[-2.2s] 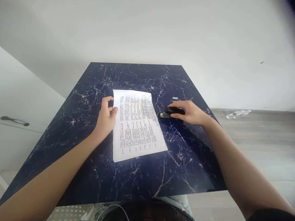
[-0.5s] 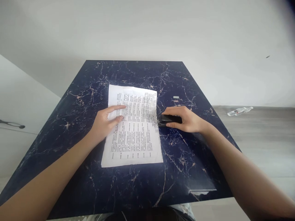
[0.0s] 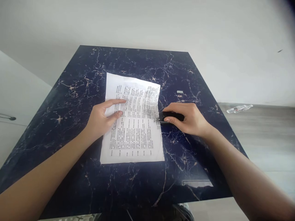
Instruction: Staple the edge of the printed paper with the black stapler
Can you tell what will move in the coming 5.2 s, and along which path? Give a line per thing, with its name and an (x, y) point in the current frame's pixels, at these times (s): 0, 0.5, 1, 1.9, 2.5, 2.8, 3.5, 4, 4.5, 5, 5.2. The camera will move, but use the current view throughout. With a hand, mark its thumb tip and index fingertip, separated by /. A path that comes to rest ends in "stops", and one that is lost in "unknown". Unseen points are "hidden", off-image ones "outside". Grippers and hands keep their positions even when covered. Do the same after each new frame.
printed paper sheets: (133, 119) (133, 117) (133, 116) (134, 121) (137, 129) (143, 133) (182, 139) (152, 129) (100, 128) (126, 129) (143, 125)
black stapler with orange button: (172, 117) (169, 118) (168, 118) (175, 113) (140, 127) (147, 132) (191, 149) (157, 138) (96, 136) (128, 135) (147, 131)
left hand: (123, 112)/(125, 102) (122, 111)/(125, 102) (123, 111)/(125, 102) (124, 113)/(127, 103) (124, 112)/(123, 97) (107, 101)/(109, 94) (101, 99)/(105, 96) (66, 95)/(62, 88) (46, 95)/(37, 91) (61, 97)/(61, 91) (102, 104)/(111, 99)
right hand: (165, 118)/(162, 114) (162, 120)/(157, 116) (161, 121)/(156, 118) (173, 116)/(176, 114) (138, 133)/(141, 129) (150, 141)/(143, 123) (181, 110)/(181, 95) (135, 106)/(140, 90) (76, 105)/(86, 87) (124, 121)/(119, 108) (143, 118)/(136, 107)

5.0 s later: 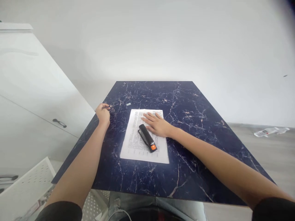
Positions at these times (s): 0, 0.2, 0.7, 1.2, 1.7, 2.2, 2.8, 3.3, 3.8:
printed paper sheets: (145, 135) (159, 133) stops
black stapler with orange button: (147, 138) (162, 136) (164, 131) (165, 130) (165, 130) (166, 126) (172, 120) (166, 127) (166, 126)
left hand: (108, 110)/(109, 106) (132, 115)/(138, 112) (148, 123)/(153, 121) (151, 133)/(154, 121) (151, 135)/(154, 121) (143, 111)/(150, 111) (145, 117)/(147, 116) (157, 132)/(161, 128) (157, 132)/(157, 130)
right hand: (146, 127)/(142, 118) (159, 126)/(154, 118) (168, 134)/(163, 129) (177, 131)/(166, 126) (176, 133)/(166, 126) (169, 129)/(163, 123) (171, 125)/(169, 119) (161, 137)/(160, 125) (168, 129)/(166, 129)

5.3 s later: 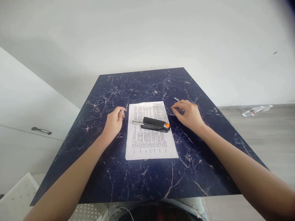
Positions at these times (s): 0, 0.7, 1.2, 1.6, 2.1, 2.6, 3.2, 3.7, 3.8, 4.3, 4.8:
black stapler with orange button: (155, 125) (156, 124) (156, 125) (156, 125) (156, 125) (158, 125) (153, 132) (154, 133) (154, 134) (150, 137) (151, 138)
small strip of staples: (124, 110) (138, 121) (139, 123) hidden hidden hidden hidden hidden hidden hidden hidden
left hand: (123, 111)/(126, 111) (139, 124)/(141, 120) (140, 124)/(143, 122) (140, 124)/(143, 122) (140, 126)/(143, 122) (135, 126)/(143, 121) (143, 139)/(147, 125) (143, 139)/(145, 130) (143, 141)/(146, 133) (132, 116)/(131, 112) (132, 119)/(130, 111)
right hand: (175, 109)/(171, 110) (158, 130)/(155, 122) (158, 129)/(156, 124) (158, 129)/(156, 123) (158, 129)/(155, 123) (160, 128)/(157, 122) (156, 134)/(154, 129) (155, 137)/(154, 130) (155, 138)/(154, 132) (153, 141)/(147, 131) (156, 140)/(151, 134)

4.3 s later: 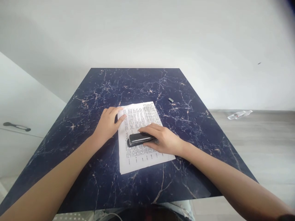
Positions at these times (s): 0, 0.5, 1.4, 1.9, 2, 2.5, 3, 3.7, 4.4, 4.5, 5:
printed paper sheets: (142, 136) (142, 136) (179, 139) (177, 140) (170, 141) (138, 137) (134, 127) stops
black stapler with orange button: (142, 139) (143, 139) (180, 142) (177, 143) (171, 145) (145, 139) (170, 119) (163, 124) (161, 124) stops
left hand: (124, 116)/(123, 111) (125, 118)/(123, 110) (124, 117)/(123, 111) (124, 117)/(124, 113) (126, 118)/(126, 114) (122, 115)/(122, 115) (116, 109)/(114, 106) (121, 111)/(118, 109) stops
right hand: (145, 143)/(139, 132) (148, 142)/(143, 136) (182, 151)/(180, 143) (179, 150)/(172, 139) (172, 151)/(164, 142) (148, 143)/(144, 137) (171, 122)/(170, 120) (160, 127)/(156, 122) (158, 127)/(154, 123) stops

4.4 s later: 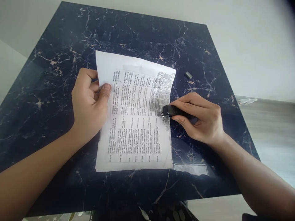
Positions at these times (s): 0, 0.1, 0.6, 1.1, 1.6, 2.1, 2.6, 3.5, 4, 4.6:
printed paper sheets: (135, 114) (135, 114) (135, 113) (135, 115) (138, 121) (136, 122) (155, 133) (190, 135) (132, 121) (83, 124)
black stapler with orange button: (178, 112) (178, 112) (175, 113) (169, 114) (187, 103) (140, 123) (165, 139) (201, 142) (136, 125) (82, 128)
left hand: (112, 86)/(107, 78) (112, 86)/(107, 79) (114, 85)/(108, 79) (114, 84)/(109, 80) (118, 97)/(115, 87) (116, 98)/(112, 81) (102, 88)/(101, 73) (68, 78)/(67, 61) outside outside
right hand: (173, 116)/(167, 109) (173, 116)/(167, 109) (170, 116)/(165, 109) (167, 115)/(162, 113) (187, 106)/(191, 103) (136, 132)/(145, 130) (168, 136)/(151, 115) (172, 96)/(175, 77) (102, 86)/(112, 65) (46, 104)/(41, 86)

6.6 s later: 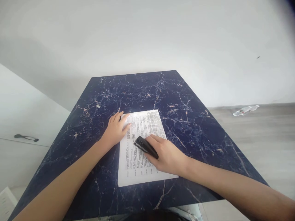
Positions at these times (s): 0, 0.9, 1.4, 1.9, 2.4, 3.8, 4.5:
black stapler with orange button: (147, 147) (150, 139) (149, 139) (155, 131) (152, 130) (147, 142) (147, 142)
left hand: (129, 124)/(129, 115) (131, 131)/(136, 120) (136, 151)/(142, 126) (129, 130)/(135, 114) (132, 126)/(138, 123) (94, 111)/(96, 107) (98, 112)/(98, 108)
right hand: (147, 154)/(146, 148) (159, 138)/(151, 133) (160, 139)/(151, 135) (156, 135)/(149, 127) (159, 137)/(145, 137) (172, 113)/(173, 114) (172, 110)/(169, 111)

